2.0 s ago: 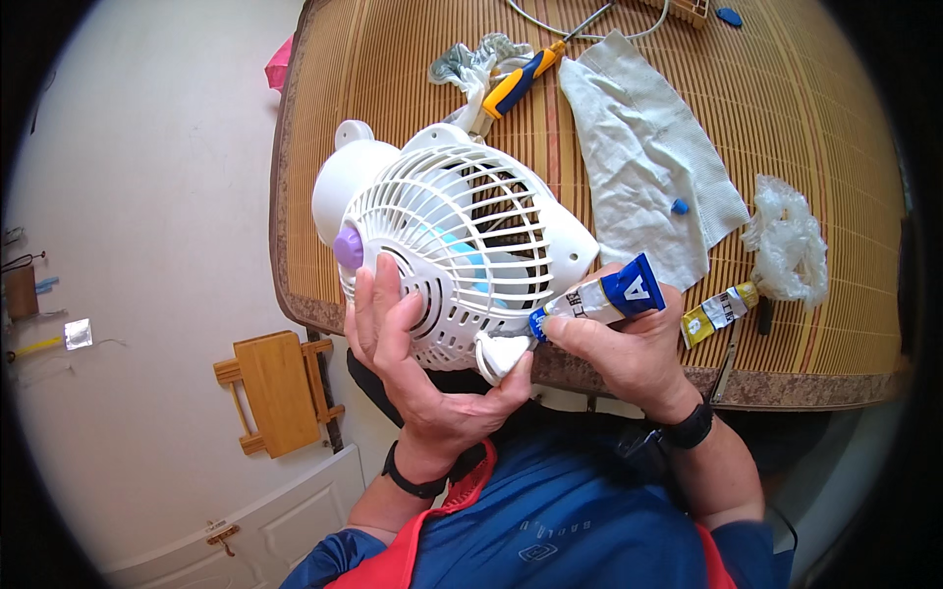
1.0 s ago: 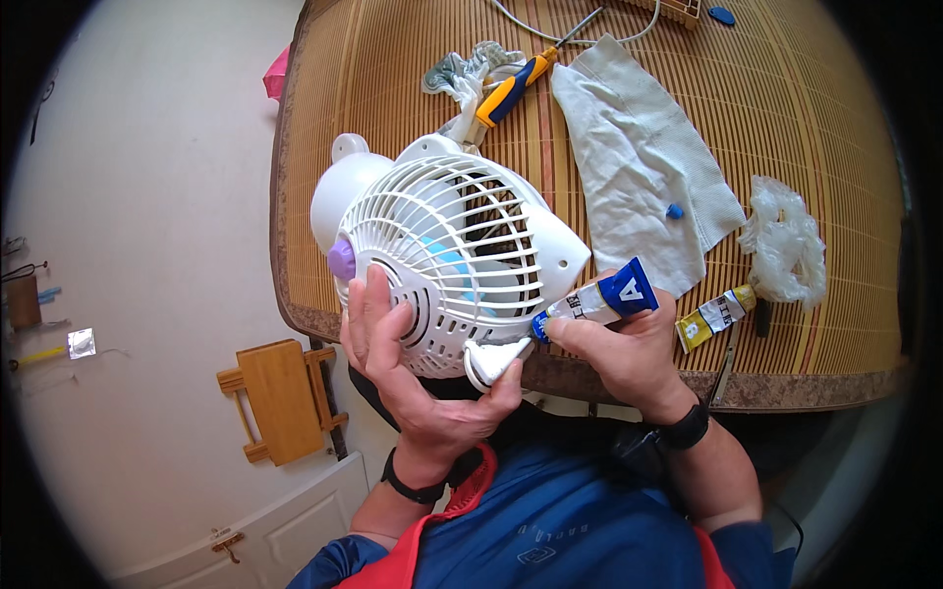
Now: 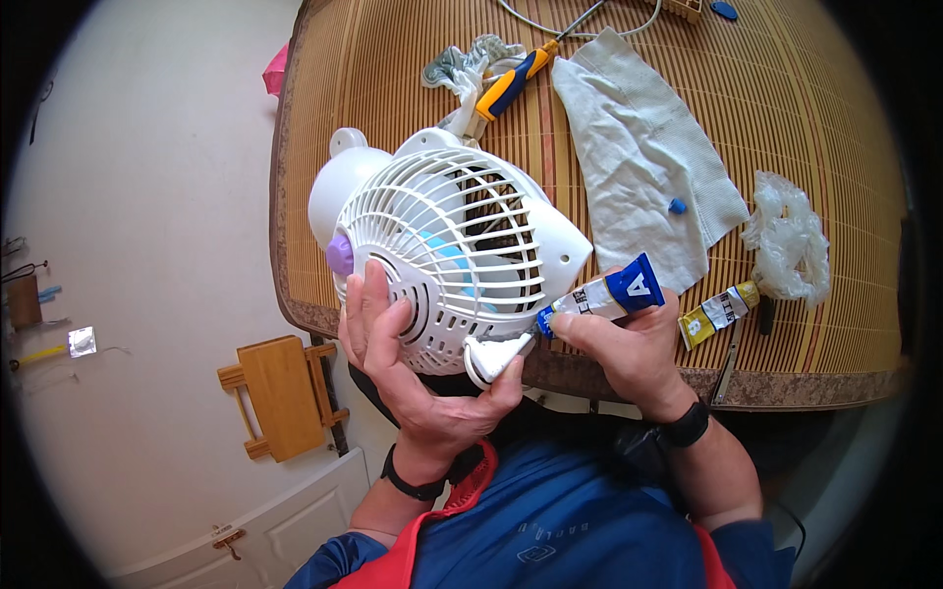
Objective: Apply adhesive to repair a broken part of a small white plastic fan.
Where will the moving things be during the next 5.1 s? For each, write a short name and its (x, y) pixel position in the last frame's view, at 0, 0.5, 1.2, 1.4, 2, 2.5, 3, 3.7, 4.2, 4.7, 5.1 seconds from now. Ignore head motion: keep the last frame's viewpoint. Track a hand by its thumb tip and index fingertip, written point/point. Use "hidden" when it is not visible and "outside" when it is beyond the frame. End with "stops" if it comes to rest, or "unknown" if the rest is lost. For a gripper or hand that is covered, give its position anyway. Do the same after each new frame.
blue adhesive tube marked A: (601, 297) (601, 294) (594, 299) (596, 299) (596, 299) (595, 298) (597, 296) (599, 301) (676, 292) (696, 313) (691, 311)
left hand: (515, 347)/(408, 301) (504, 348)/(410, 298) (520, 347)/(409, 302) (523, 349)/(413, 304) (523, 347)/(411, 304) (524, 349)/(412, 307) (521, 348)/(407, 304) (517, 349)/(405, 304) (514, 343)/(405, 298) (517, 339)/(407, 297) (533, 356)/(394, 289)
right hand: (559, 321)/(559, 305) (559, 318)/(560, 302) (548, 326)/(548, 293) (551, 325)/(548, 291) (553, 327)/(550, 297) (551, 326)/(548, 293) (556, 319)/(556, 303) (557, 319)/(564, 314) (667, 297)/(667, 324) (727, 293)/(699, 328) (725, 288)/(691, 324)

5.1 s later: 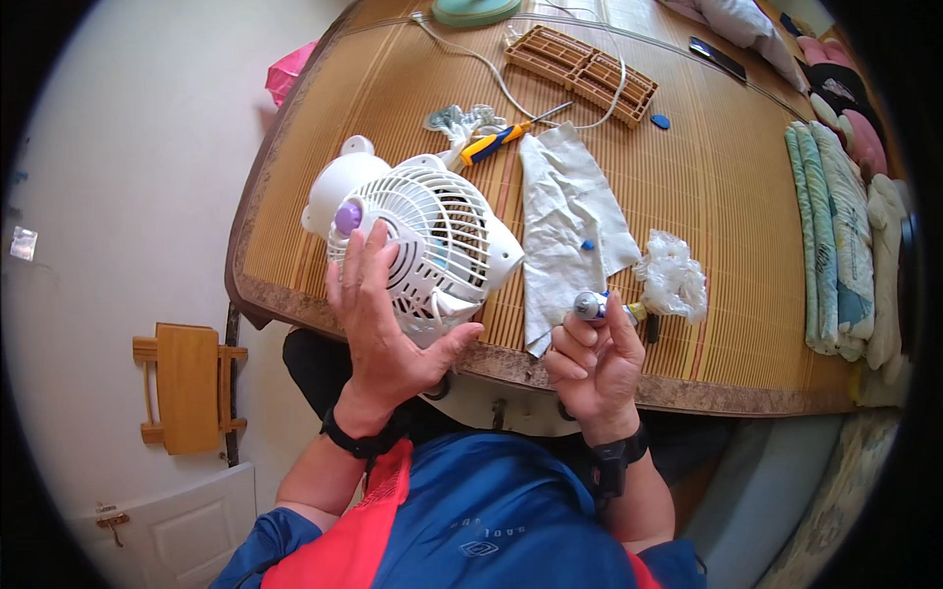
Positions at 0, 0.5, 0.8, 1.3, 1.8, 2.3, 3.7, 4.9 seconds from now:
blue adhesive tube marked A: (592, 305) (590, 316) (559, 393) (542, 388) (533, 401) (532, 398) (531, 421) (604, 210)
small blue tube cap: (586, 244) (586, 244) (586, 244) (586, 244) (592, 246) hidden (547, 425) (635, 220)
left hand: (474, 324)/(394, 243) (468, 400)/(434, 366) (543, 420)/(571, 365) (546, 414)/(555, 376) (533, 426)/(544, 390) (531, 427)/(544, 394) (531, 435)/(536, 412) (617, 230)/(610, 214)
right hand: (619, 294)/(592, 309) (618, 298)/(593, 324) (593, 355)/(560, 394) (619, 357)/(575, 403) (599, 252)/(601, 232) (603, 247)/(609, 237) (557, 429)/(559, 416) (684, 289)/(689, 265)

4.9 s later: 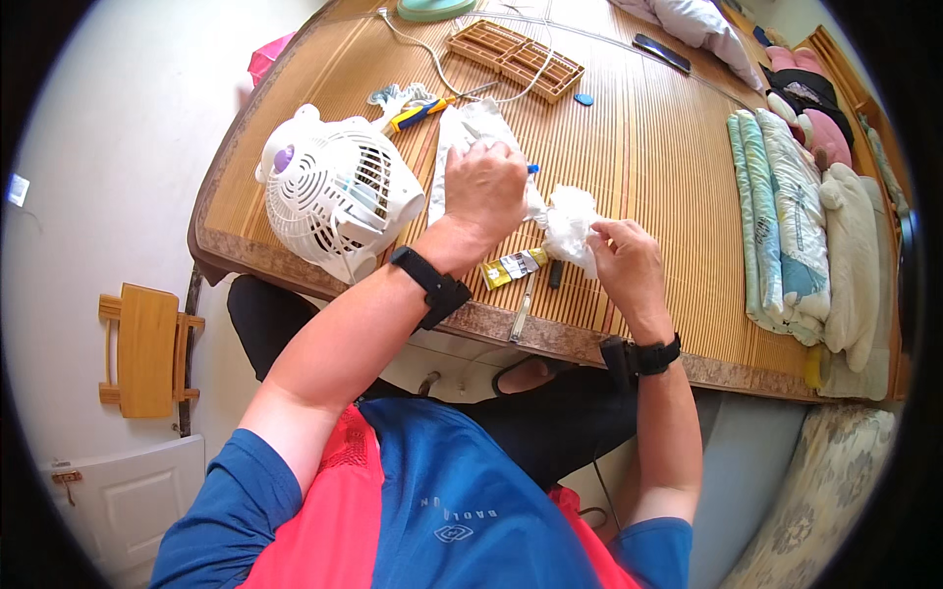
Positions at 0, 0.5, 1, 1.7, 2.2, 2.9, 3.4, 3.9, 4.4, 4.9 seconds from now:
blue adhesive tube marked A: (510, 165) (507, 190) stops
small blue tube cap: (533, 169) (540, 211) stops
yellow adhesive tube: (514, 267) (534, 260) (512, 263) (493, 294) (480, 312) (456, 328) (421, 320) (383, 292) (428, 297) (430, 279)
small white tube cap: hidden hidden hidden (507, 271) (519, 303) (475, 326) hidden hidden hidden hidden
left hand: (519, 180)/(513, 166) (534, 275)/(528, 248) (524, 276)/(519, 253) (496, 300)/(510, 287) (490, 323)/(494, 284) (458, 335)/(478, 334) (417, 336)/(443, 314) (389, 319)/(405, 268) (424, 329)/(422, 281) (420, 316)/(415, 262)
right hand: (593, 242)/(599, 220) (580, 253)/(583, 233) (614, 218)/(615, 221) (632, 220)/(629, 221) (518, 285)/(533, 302) (488, 316)/(489, 306) (513, 231)/(518, 218) (512, 215)/(510, 220) (469, 298)/(434, 287) (480, 279)/(439, 264)

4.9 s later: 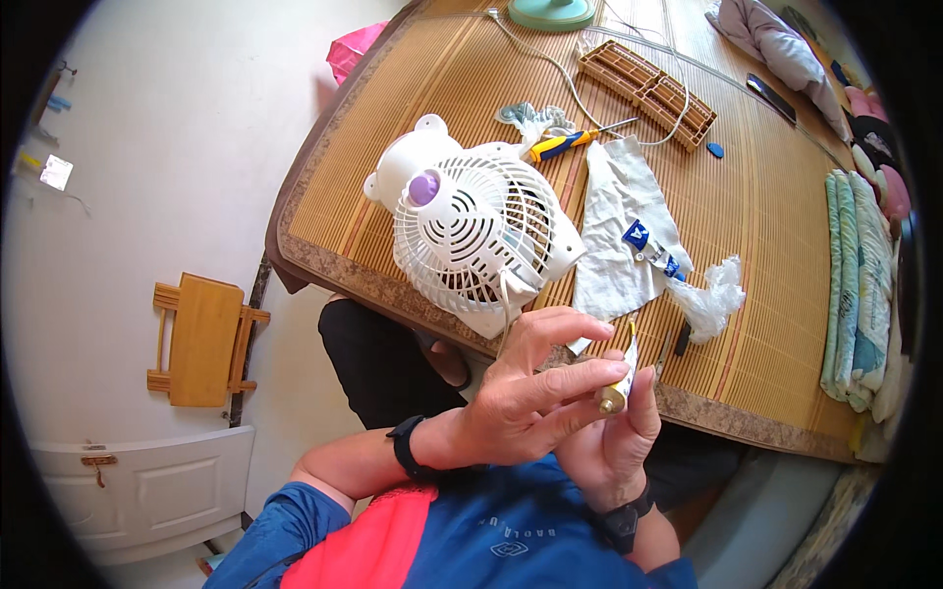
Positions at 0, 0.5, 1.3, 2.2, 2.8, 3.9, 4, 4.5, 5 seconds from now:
yellow adhesive tube: (620, 377) (614, 284) (574, 266) (580, 272) (584, 275) (584, 280) stops
left hand: (602, 411)/(617, 364) (537, 319)/(499, 213) (516, 294)/(479, 209) (524, 293)/(491, 220) stops
right hand: (655, 371)/(616, 350) (602, 289)/(600, 279) (550, 279)/(552, 265) (545, 287)/(552, 269) (549, 287)/(558, 269) stops

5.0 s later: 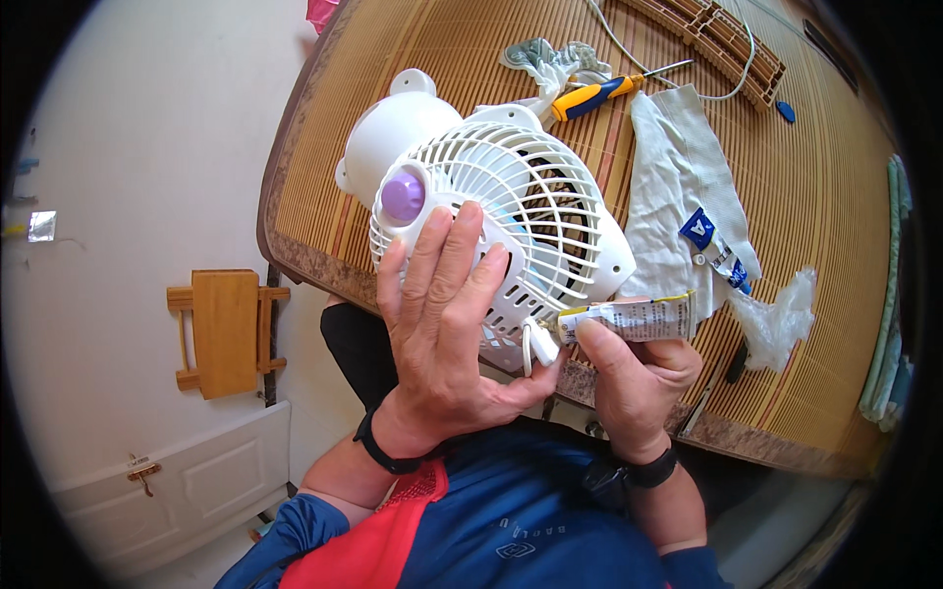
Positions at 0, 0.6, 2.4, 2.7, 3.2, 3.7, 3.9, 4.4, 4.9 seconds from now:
small white plastic fan: (482, 209) (488, 219) (510, 228) (515, 230) (515, 230) (514, 230) (512, 229) (503, 227) (495, 224)

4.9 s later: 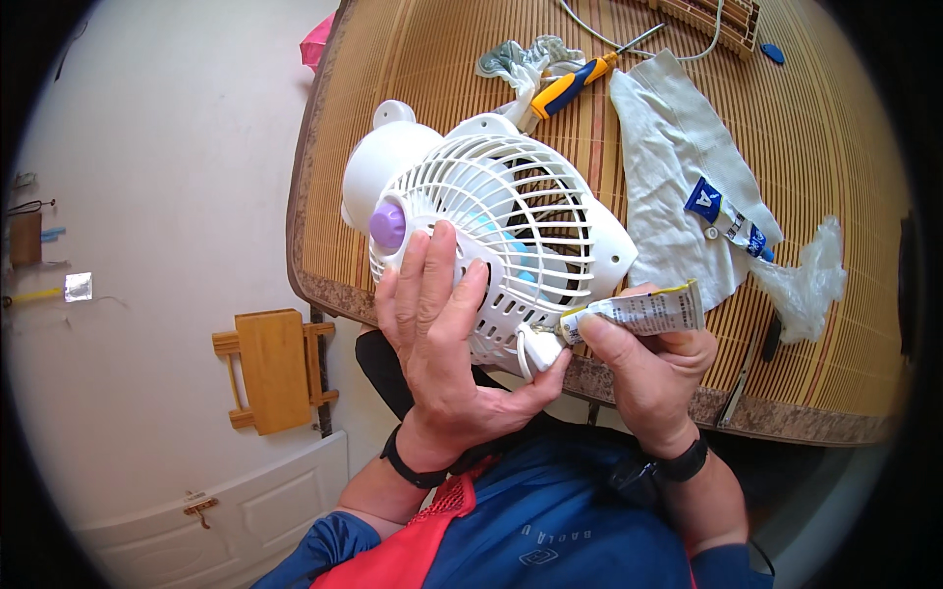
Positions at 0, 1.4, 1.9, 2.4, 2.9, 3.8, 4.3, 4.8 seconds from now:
small white plastic fan: (480, 236) (467, 232) (472, 235) (481, 236) (483, 237) (486, 242) (497, 254) (496, 253)
yellow adhesive tube: (634, 314) (622, 309) (633, 313) (636, 311) (640, 309) (673, 306) (710, 305) (703, 290)
left hand: (551, 342)/(479, 265) (555, 335)/(482, 268) (547, 338)/(481, 264) (553, 343)/(478, 264) (544, 341)/(473, 260) (540, 329)/(459, 249) (533, 285)/(448, 212) (536, 241)/(466, 158)
right hand: (589, 323)/(598, 306) (573, 327)/(585, 282) (589, 319)/(597, 299) (592, 325)/(602, 290) (601, 321)/(604, 299) (655, 302)/(644, 305) (699, 300)/(693, 304) (691, 282)/(685, 288)

